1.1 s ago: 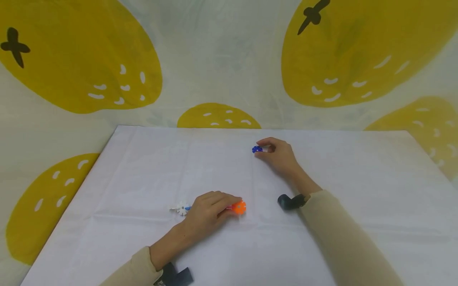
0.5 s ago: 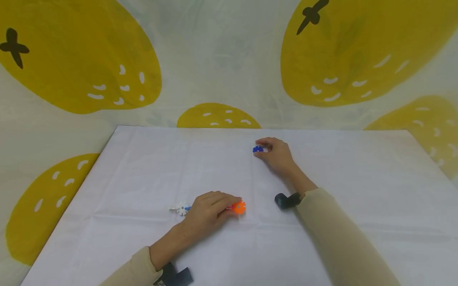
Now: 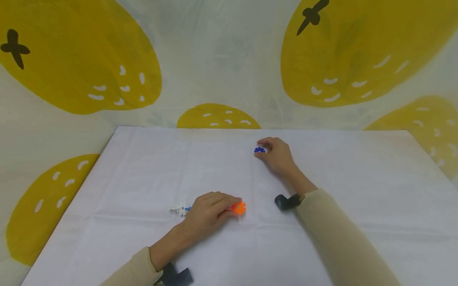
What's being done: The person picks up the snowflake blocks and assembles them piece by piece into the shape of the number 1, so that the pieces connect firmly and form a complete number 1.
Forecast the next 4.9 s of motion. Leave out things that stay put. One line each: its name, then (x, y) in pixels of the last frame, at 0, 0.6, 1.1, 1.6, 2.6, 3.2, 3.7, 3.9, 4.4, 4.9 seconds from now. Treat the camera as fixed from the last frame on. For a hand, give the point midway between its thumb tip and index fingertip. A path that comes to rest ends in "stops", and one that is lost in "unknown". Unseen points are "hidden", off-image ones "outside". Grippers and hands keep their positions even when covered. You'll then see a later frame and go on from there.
dark blue snowflake block: (260, 150) (260, 150) (263, 147) (264, 152) (256, 200) (254, 202) (252, 204) stops
right hand: (262, 150) (263, 151) (265, 150) (266, 153) (260, 198) (258, 203) (257, 207) (257, 210) (254, 207) (255, 206)

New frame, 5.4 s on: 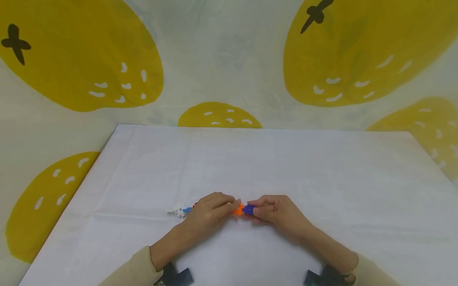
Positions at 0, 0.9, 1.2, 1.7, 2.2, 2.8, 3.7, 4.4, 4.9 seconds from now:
dark blue snowflake block: (249, 210) (250, 208) (251, 207) (253, 204) (253, 205) (251, 207) (256, 202) (250, 211) (251, 207)
multicolored snowflake block chain: (208, 211) (207, 208) (209, 206) (211, 199) (211, 199) (209, 201) (209, 208) stops
right hand: (255, 211) (254, 210) (256, 207) (258, 203) (258, 205) (257, 206) (260, 203) (259, 215) (257, 210)

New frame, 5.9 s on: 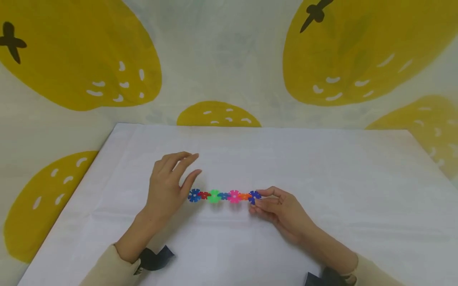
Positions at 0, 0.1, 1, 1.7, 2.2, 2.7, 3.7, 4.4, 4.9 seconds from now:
dark blue snowflake block: (255, 197) (255, 196) (263, 187) (269, 164) (264, 147) (255, 143) (251, 145) stops
multicolored snowflake block chain: (212, 196) (212, 195) (218, 188) (229, 183) (237, 178) (240, 176) (241, 176) (246, 175) (250, 177)
left hand: (205, 166) (195, 164) (187, 183) (201, 197) (221, 204) (233, 206) (241, 201) (252, 200) (258, 203)
right hand: (261, 199) (262, 197) (269, 186) (275, 163) (272, 146) (264, 141) (259, 142) (254, 141) (255, 143)

